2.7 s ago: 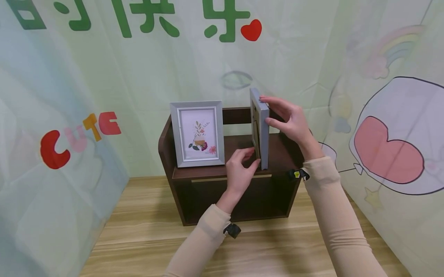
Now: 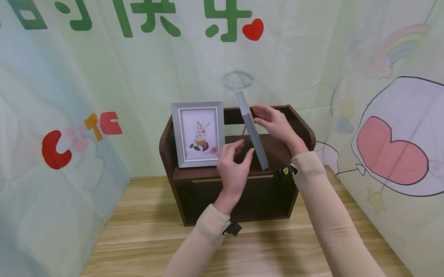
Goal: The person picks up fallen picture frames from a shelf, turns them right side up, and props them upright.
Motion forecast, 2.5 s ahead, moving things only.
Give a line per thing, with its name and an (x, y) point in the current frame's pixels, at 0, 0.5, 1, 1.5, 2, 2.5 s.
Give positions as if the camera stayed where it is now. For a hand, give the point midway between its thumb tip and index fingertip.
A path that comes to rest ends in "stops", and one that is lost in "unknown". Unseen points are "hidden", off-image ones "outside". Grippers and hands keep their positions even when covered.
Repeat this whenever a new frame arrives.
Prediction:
left hand: (240, 145) (249, 146) (248, 146) (241, 145) (236, 142) (230, 139)
right hand: (246, 114) (243, 121) (244, 122) (250, 122) (255, 122) (261, 125)

